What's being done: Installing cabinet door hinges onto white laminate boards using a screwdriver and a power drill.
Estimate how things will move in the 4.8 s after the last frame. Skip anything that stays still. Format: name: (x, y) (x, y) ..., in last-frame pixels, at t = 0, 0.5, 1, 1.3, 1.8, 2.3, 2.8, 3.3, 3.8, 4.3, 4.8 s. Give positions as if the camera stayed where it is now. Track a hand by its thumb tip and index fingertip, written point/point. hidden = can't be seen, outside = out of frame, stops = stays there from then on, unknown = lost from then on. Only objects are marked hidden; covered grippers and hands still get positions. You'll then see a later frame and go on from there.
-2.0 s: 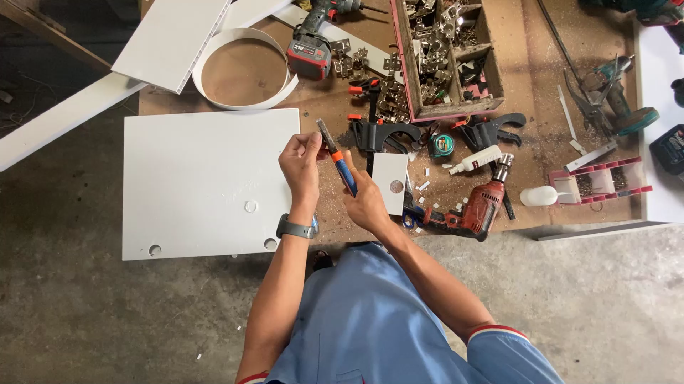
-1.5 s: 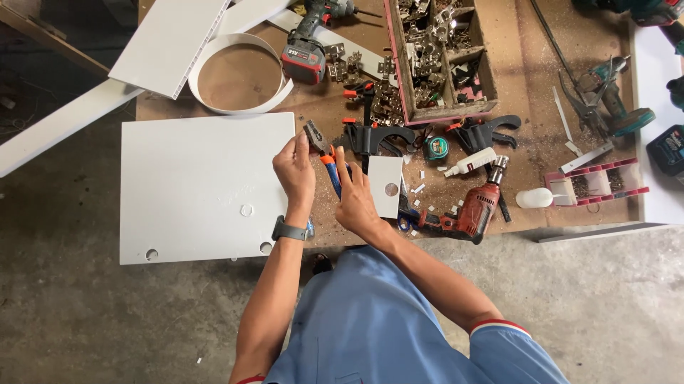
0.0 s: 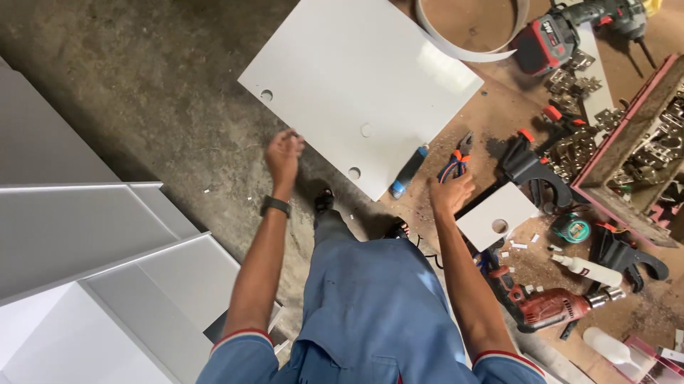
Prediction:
orange and blue pliers: (456, 160) (457, 138) stops
white laminate door with two hinge holes: (360, 85) (361, 70) (366, 69) (367, 71) (370, 71) (371, 73) (373, 74) (372, 75) (370, 72) (362, 73) (363, 76)
left hand: (294, 139)/(294, 130) (261, 80)/(260, 68) (263, 78)/(267, 70) (266, 82)/(268, 76) (268, 82)/(267, 79) (273, 81)/(264, 70) (275, 83)/(264, 69) (272, 81)/(263, 70) (270, 80)/(256, 57) (269, 80)/(257, 60) (259, 73)/(245, 47)
right hand: (430, 180)/(469, 171) (406, 163)/(422, 145) (354, 154)/(359, 140) (350, 156)/(358, 140) (348, 154)/(357, 139) (347, 155)/(357, 139) (347, 155)/(355, 140) (347, 155)/(356, 140) (347, 152)/(356, 138) (425, 174)/(448, 169) (449, 165)/(488, 153)

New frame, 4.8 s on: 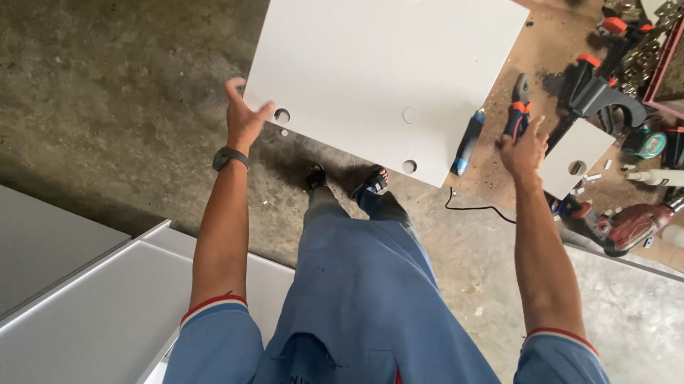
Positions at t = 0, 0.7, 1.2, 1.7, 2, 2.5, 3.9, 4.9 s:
orange and blue pliers: (518, 110) (325, 202) (311, 192) (302, 187) (300, 187) (296, 184) (299, 183) (469, 201)
white laminate door with two hinge holes: (385, 66) (390, 117) (376, 117) (367, 114) (365, 115) (363, 111) (370, 113) (380, 84)
left hand: (275, 109)/(249, 84) (292, 137)/(310, 143) (288, 137)/(305, 143) (287, 138)/(303, 143) (285, 138)/(303, 144) (287, 137)/(302, 143) (288, 139)/(303, 142) (256, 127)/(269, 126)
right hand: (505, 139)/(548, 117) (340, 216)/(340, 194) (302, 208)/(317, 185) (283, 205)/(308, 182) (288, 203)/(316, 182) (281, 201)/(304, 178) (291, 195)/(307, 177) (446, 216)/(488, 215)

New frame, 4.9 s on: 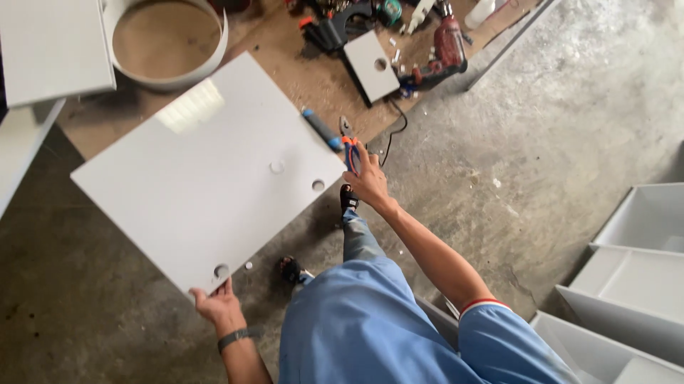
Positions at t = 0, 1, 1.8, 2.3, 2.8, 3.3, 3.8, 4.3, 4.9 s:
orange and blue pliers: (351, 147) (317, 123) stops
white laminate door with two hinge holes: (212, 173) (195, 218) (213, 218) (198, 227) (182, 235) stops
metal cabinet hinge: hidden hidden outside (331, 219) (291, 230) (288, 233) (289, 235) (281, 245) (269, 276)
left hand: (190, 290)/(202, 278) (235, 271)/(241, 267) (234, 261)/(244, 260) (298, 227)/(272, 215) (283, 247)/(293, 240) (285, 234)/(292, 233) (287, 232)/(297, 236) (279, 242)/(284, 244) (267, 270)/(266, 272)
right hand: (346, 175)/(361, 141) outside outside (326, 215)/(325, 216) (295, 238)/(287, 226) (286, 222)/(294, 218) (284, 227)/(296, 223) (311, 213)/(316, 212) (522, 66)/(518, 72)

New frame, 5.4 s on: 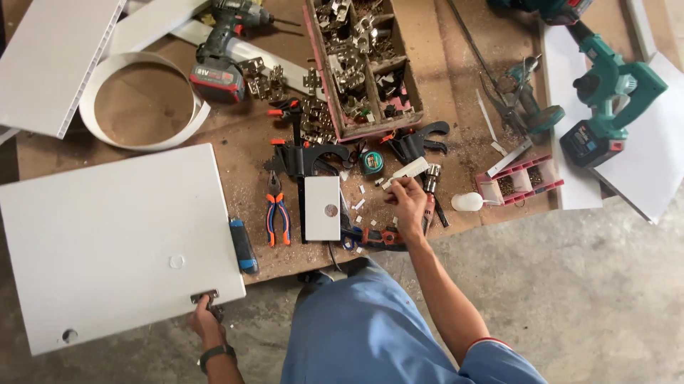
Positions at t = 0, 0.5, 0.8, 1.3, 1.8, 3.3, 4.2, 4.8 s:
metal cabinet hinge: (206, 300) (204, 314) (208, 308) (205, 302) (210, 261) hidden hidden (307, 278)
dark cordless driver with red-trimmed battery: (224, 45) (224, 45) (243, 24) (249, 27) (284, 126) (613, 289) (638, 284) (627, 269)
left hand: (206, 294)/(207, 295) (203, 288)/(205, 286) (210, 292)/(212, 294) (207, 299)/(205, 299) (211, 260)/(213, 262) (521, 144)/(516, 145) (558, 136)/(558, 139) (549, 133)/(556, 132)
right hand: (399, 181)/(395, 182) (322, 108)/(328, 96) (234, 9)/(268, 17) (228, 28)/(256, 24) (274, 154)/(295, 81) (632, 293)/(631, 274) (667, 293)/(665, 267) (650, 288)/(636, 261)

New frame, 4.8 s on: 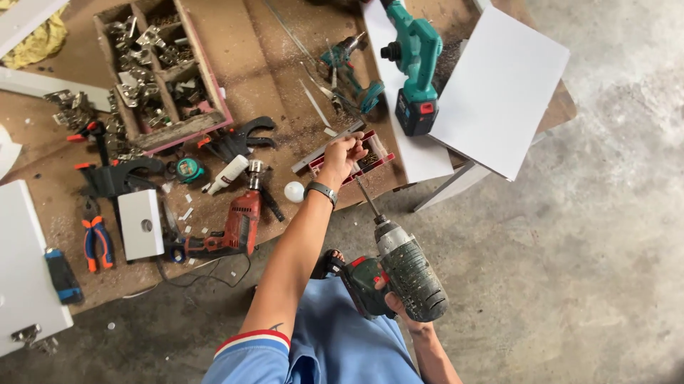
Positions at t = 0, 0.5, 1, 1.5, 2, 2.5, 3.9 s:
metal cabinet hinge: (32, 337) (32, 337) (32, 337) (32, 337) (32, 337) (32, 337) (85, 343)
dark cordless driver with red-trimmed battery: (401, 272) (378, 271) (290, 316) (291, 322) (227, 302) (112, 361) (63, 340)
left hand: (354, 138)/(360, 136) (279, 191)/(282, 188) (191, 263)/(191, 262) (184, 277)/(193, 273) (104, 330)/(114, 323) (57, 373)/(74, 352) (120, 318)/(126, 332)
right hand: (387, 298)/(389, 268) (371, 299)/(364, 263) (294, 340)/(287, 280) (289, 357)/(283, 292) (238, 325)/(227, 280) (111, 377)/(108, 343) (61, 362)/(70, 336)

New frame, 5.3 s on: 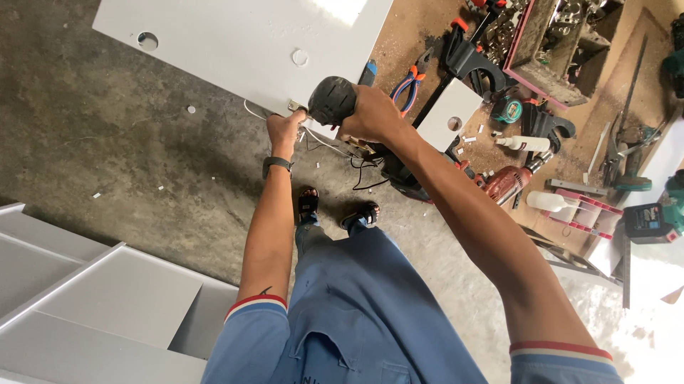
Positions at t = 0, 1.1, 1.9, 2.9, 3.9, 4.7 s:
metal cabinet hinge: (298, 110) (298, 111) (305, 114) (323, 125) (323, 125) (323, 132)
dark cordless driver with red-trimmed battery: (344, 113) (341, 113) (361, 101) (427, 235) (365, 156) (352, 113)
left hand: (302, 112)/(294, 126) (302, 115)/(297, 127) (305, 115)/(295, 133) (329, 163)/(335, 166) (326, 125)/(328, 120) (307, 116)/(312, 132)
right hand: (344, 134)/(343, 112) (346, 139)/(337, 104) (367, 133)/(356, 105) (417, 253)/(417, 228) (355, 168)/(356, 153) (353, 133)/(357, 118)

